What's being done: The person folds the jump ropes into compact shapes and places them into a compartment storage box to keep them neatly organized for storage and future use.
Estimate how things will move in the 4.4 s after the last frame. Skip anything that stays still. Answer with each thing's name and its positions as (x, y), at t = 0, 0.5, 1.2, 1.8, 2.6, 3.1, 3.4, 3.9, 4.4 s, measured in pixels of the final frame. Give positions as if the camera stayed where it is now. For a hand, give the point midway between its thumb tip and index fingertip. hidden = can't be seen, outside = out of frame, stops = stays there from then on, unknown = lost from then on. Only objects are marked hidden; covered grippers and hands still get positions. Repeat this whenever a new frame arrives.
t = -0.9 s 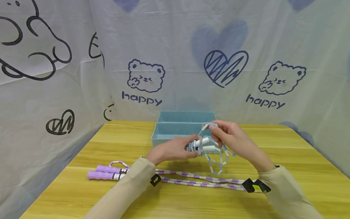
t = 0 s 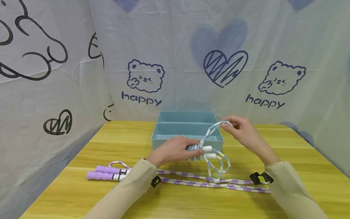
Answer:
blue and white beaded jump rope: (201, 151) (202, 150) (201, 145) (187, 130) (180, 123) (180, 123) (181, 123) (189, 126) (196, 136)
left hand: (201, 149) (201, 144) (200, 137) (186, 123) (176, 116) (176, 115) (178, 117) (185, 121) (196, 131)
right hand: (217, 125) (225, 129) (224, 133) (220, 130) (208, 142) (207, 143) (208, 141) (201, 141) (200, 127)

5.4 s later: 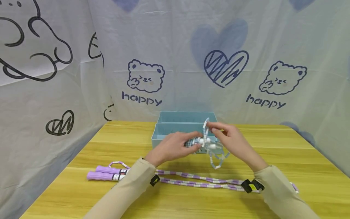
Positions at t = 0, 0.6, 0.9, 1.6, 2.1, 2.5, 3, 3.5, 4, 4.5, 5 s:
blue and white beaded jump rope: (201, 143) (202, 144) (201, 144) (193, 131) (192, 130) (198, 136) (199, 138) (201, 141) (194, 134) (187, 127) (186, 129)
left hand: (201, 140) (199, 139) (198, 138) (189, 125) (189, 124) (195, 131) (196, 136) (197, 140) (192, 134) (185, 121) (184, 121)
right hand: (206, 126) (208, 132) (210, 133) (210, 128) (206, 131) (206, 129) (207, 126) (208, 130) (202, 128) (187, 141) (181, 147)

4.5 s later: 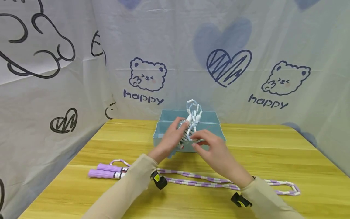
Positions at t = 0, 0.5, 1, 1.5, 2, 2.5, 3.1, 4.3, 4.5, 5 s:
blue and white beaded jump rope: (189, 126) (189, 128) (188, 128) (187, 127) (183, 125) (183, 126) (183, 123) (195, 110) (196, 113) (201, 119)
left hand: (187, 121) (186, 120) (185, 118) (186, 119) (184, 117) (186, 119) (182, 113) (193, 114) (193, 118) (193, 120)
right hand: (189, 140) (183, 147) (180, 150) (179, 151) (186, 141) (210, 117) (207, 121) (208, 122) unknown

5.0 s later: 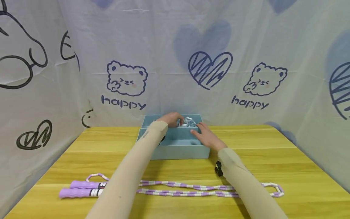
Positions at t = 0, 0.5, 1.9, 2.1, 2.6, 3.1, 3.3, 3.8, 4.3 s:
blue and white beaded jump rope: (185, 123) (185, 125) (176, 127) stops
left hand: (177, 124) (179, 127) (170, 121) (166, 122) (150, 141) (133, 177) (125, 189) (119, 186) (125, 182)

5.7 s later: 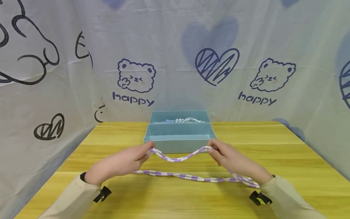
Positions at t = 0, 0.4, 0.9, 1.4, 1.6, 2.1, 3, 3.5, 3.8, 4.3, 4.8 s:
purple and white beaded jump rope: (178, 160) (182, 150) (186, 133) (187, 122) (188, 108) (180, 100) (188, 115) (188, 123) (189, 127) (191, 128) (185, 124)
left hand: (153, 151) (161, 138) (156, 137) (156, 135) (161, 124) (180, 109) (188, 125) (183, 129) (182, 134) (185, 137) (177, 131)
right hand: (206, 150) (209, 145) (222, 135) (237, 119) (233, 112) (208, 105) (185, 113) (199, 113) (207, 110) (216, 111) (213, 129)

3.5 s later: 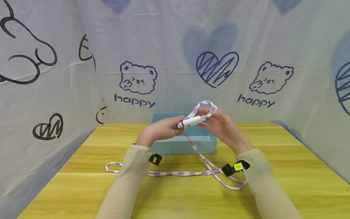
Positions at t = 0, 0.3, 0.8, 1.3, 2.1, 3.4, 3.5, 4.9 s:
purple and white beaded jump rope: (189, 123) (190, 127) (192, 128) (186, 125) (192, 126) (202, 144) (202, 144) (206, 149)
left hand: (185, 129) (183, 134) (186, 137) (178, 131) (184, 133) (192, 145) (191, 145) (198, 140)
right hand: (200, 113) (207, 110) (216, 112) (214, 129) (190, 144) (201, 133) (204, 131) (219, 130)

